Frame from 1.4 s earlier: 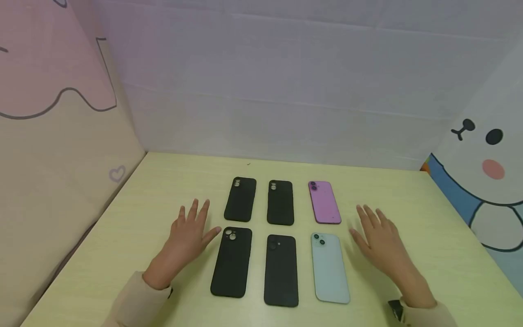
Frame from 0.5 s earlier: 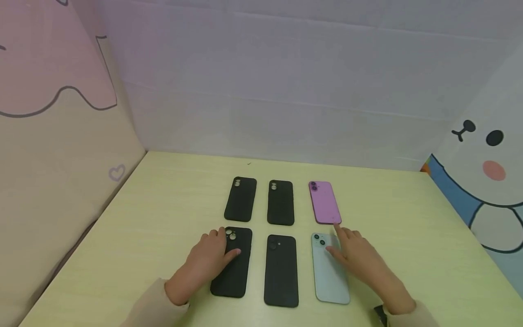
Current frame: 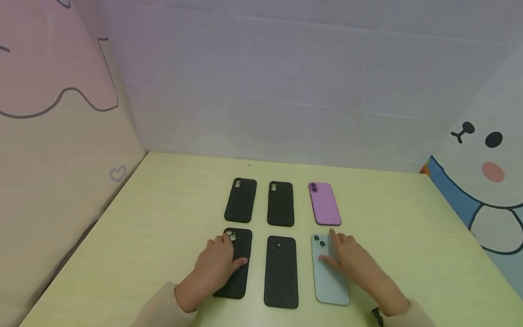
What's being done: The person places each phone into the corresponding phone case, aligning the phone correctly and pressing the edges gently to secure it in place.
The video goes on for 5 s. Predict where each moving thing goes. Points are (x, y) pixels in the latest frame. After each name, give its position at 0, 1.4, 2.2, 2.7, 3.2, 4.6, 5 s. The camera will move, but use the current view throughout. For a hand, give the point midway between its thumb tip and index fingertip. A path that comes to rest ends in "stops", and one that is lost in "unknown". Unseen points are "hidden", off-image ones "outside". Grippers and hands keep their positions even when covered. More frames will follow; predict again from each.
black phone case with diagonal camera holes: (234, 263) (236, 262) (233, 262) (231, 260) (231, 258) (244, 230) (250, 228)
light blue phone: (329, 269) (331, 274) (331, 278) (330, 276) (330, 275) (318, 242) (308, 234)
left hand: (234, 250) (237, 252) (231, 245) (227, 240) (227, 235) (233, 212) (238, 209)
right hand: (326, 243) (318, 250) (320, 250) (330, 253) (332, 253) (329, 224) (319, 216)

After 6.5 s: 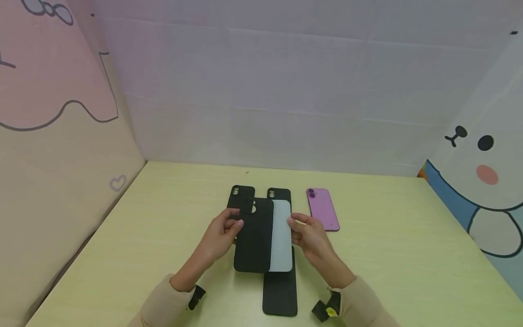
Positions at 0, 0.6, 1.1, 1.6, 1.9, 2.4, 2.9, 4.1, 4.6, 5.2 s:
black phone case with diagonal camera holes: (253, 235) (256, 236) (256, 238) (257, 238) (256, 238) (256, 239) (260, 231) (255, 225) (261, 208) (260, 207)
left hand: (241, 217) (242, 220) (243, 223) (243, 225) (242, 225) (243, 224) (249, 230) (241, 219) stops
right hand: (286, 219) (277, 219) (272, 220) (270, 219) (266, 219) (267, 220) (274, 214) (274, 210) (285, 202) (284, 201)

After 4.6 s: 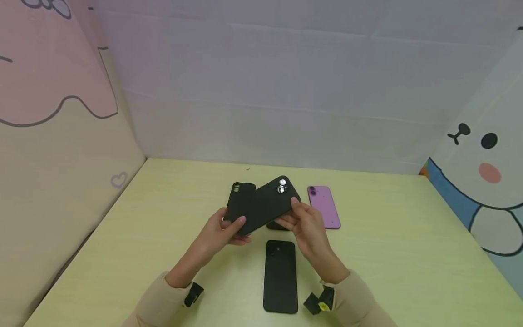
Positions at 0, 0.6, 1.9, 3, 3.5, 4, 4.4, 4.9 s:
left hand: (242, 217) (239, 215) (239, 214) (235, 210) (230, 205) (235, 210) stops

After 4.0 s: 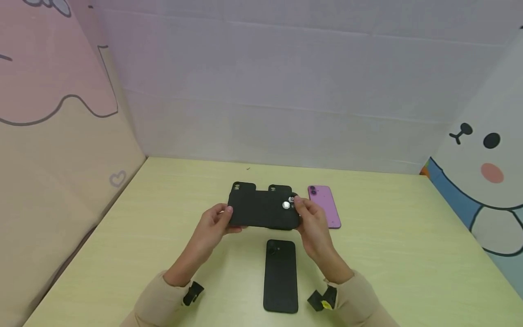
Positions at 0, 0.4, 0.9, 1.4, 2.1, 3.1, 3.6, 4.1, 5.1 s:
black phone case with diagonal camera holes: (264, 210) (261, 210) (262, 212) (262, 213) (256, 213) (252, 209) (256, 219) (264, 207) (270, 227)
left hand: (236, 210) (233, 208) (234, 208) (234, 208) (226, 201) (241, 210) (244, 213) (257, 225) (252, 231)
right hand: (291, 199) (288, 199) (290, 202) (290, 202) (284, 211) (276, 218) (270, 222) (278, 214) (295, 203)

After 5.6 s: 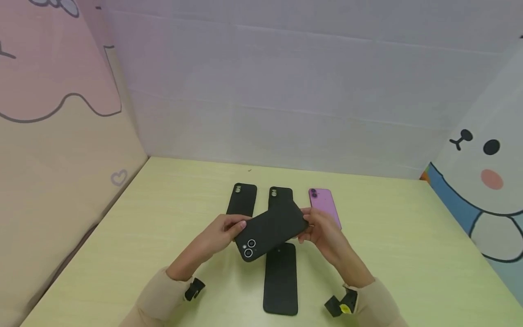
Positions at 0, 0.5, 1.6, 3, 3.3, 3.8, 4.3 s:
black phone case with diagonal camera holes: (271, 231) (287, 229) (329, 253) (329, 272) (329, 273) (330, 282) (330, 282)
left hand: (248, 223) (262, 212) (306, 225) (316, 240) (316, 241) (302, 232) (279, 241)
right hand: (299, 216) (316, 226) (346, 274) (338, 297) (337, 298) (343, 274) (329, 228)

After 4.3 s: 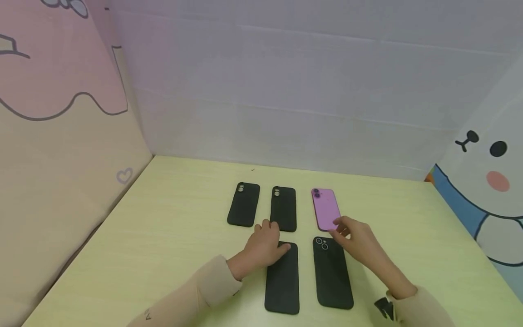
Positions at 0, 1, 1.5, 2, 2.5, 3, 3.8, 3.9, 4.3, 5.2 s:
black phone: (282, 277) (284, 278) (284, 281) (284, 283) (282, 280) (282, 278) (279, 273) (278, 271) (272, 261) (254, 220)
black phone case with vertical camera holes: (284, 209) (284, 209) (284, 209) (280, 208) (281, 207) (282, 205) (285, 206) (287, 204) (296, 199) (298, 208)
left hand: (282, 240) (287, 263) (287, 263) (288, 265) (286, 259) (281, 261) (275, 249) (274, 247) (267, 238) (242, 202)
right hand: (331, 227) (287, 207) (279, 210) (279, 206) (279, 204) (285, 203) (294, 199) (297, 198) (306, 194) (312, 205)

